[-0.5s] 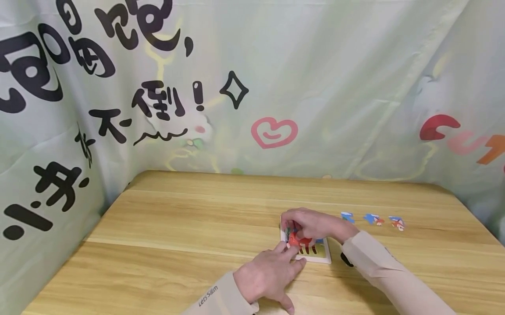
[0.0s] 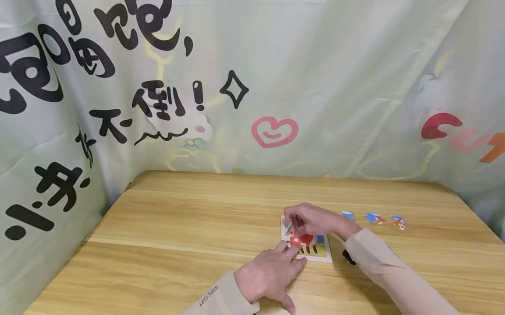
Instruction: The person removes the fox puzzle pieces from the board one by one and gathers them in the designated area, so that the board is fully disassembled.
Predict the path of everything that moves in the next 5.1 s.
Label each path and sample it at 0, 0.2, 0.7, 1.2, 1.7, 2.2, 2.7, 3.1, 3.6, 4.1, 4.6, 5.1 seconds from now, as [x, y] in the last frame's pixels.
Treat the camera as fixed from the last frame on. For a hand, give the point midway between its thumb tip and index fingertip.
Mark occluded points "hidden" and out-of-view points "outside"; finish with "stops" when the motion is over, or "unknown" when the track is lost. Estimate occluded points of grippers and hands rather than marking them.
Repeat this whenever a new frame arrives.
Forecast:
red and dark green fox tail puzzle piece: [294, 230] [294, 229] [292, 224] [309, 216] [333, 216] [352, 224] [355, 233] [355, 237] stops
right hand: [298, 232] [298, 230] [299, 221] [312, 213] [333, 211] [350, 220] [353, 230] [353, 232] [337, 222] [314, 226] [307, 234] [307, 237]

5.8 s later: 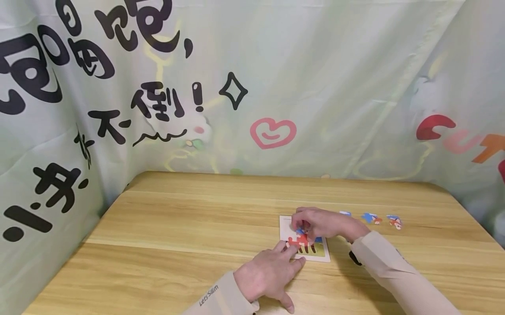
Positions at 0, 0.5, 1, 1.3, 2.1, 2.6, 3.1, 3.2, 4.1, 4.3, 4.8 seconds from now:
red and blue fox body puzzle piece: [303, 236] [303, 236] [305, 234] [306, 233] [311, 234] [313, 233] [304, 224] [308, 222] [352, 230] [361, 233] [377, 240]
right hand: [306, 239] [307, 238] [309, 238] [312, 240] [317, 239] [318, 241] [308, 224] [309, 222] [353, 225] [361, 228] [376, 233]

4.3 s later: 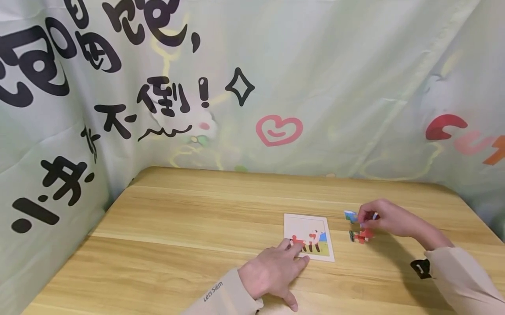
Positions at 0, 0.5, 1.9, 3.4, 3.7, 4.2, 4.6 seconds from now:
red and blue fox body puzzle piece: [367, 233] [384, 240] stops
right hand: [367, 228] [382, 234] [339, 223] [321, 240] [323, 239] [322, 238] [327, 240]

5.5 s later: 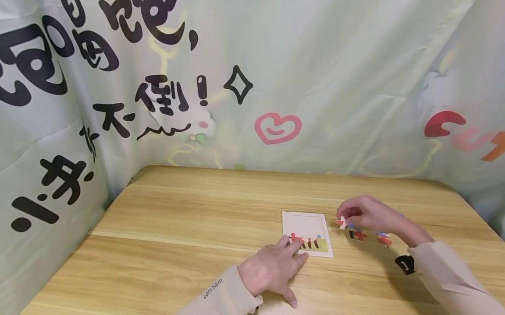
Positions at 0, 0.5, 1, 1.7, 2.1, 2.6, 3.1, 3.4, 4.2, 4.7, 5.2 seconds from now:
white and blue fox face puzzle piece: [346, 223] [372, 225] [401, 238] [409, 239] stops
left hand: [307, 283] [309, 285] [308, 285] [310, 275] [309, 275] [308, 276] [305, 280] [303, 281] [302, 287] [299, 290] [299, 290]
right hand: [345, 223] [372, 223] [402, 234] [411, 237] [406, 234] [373, 225] [339, 219] [321, 223] [297, 235] stops

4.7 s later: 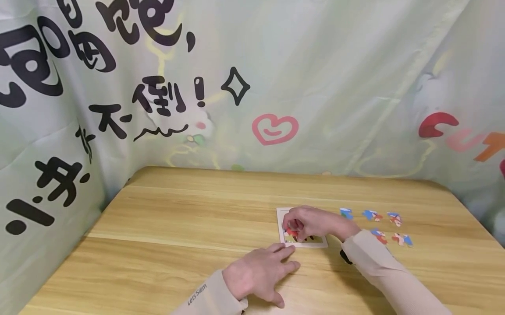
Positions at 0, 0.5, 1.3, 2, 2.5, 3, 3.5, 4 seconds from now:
red and yellow-green corner puzzle piece: [291, 235] [293, 234] [297, 230] [309, 220] [330, 225] [345, 233] [353, 244] [357, 254]
right hand: [297, 239] [297, 239] [303, 234] [315, 222] [334, 225] [350, 232] [359, 242] [361, 251]

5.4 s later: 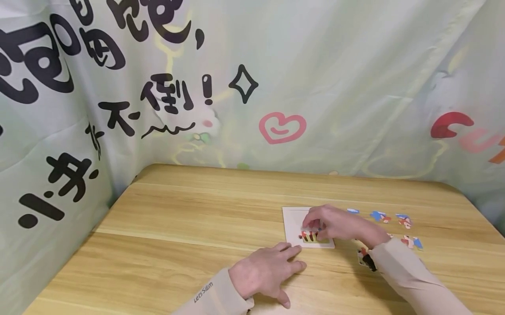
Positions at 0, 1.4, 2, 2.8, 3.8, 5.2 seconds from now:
fox legs puzzle piece: [309, 236] [313, 232] [309, 232] [320, 230] [355, 239] [393, 262]
right hand: [315, 236] [319, 237] [318, 237] [326, 228] [359, 237] [398, 259]

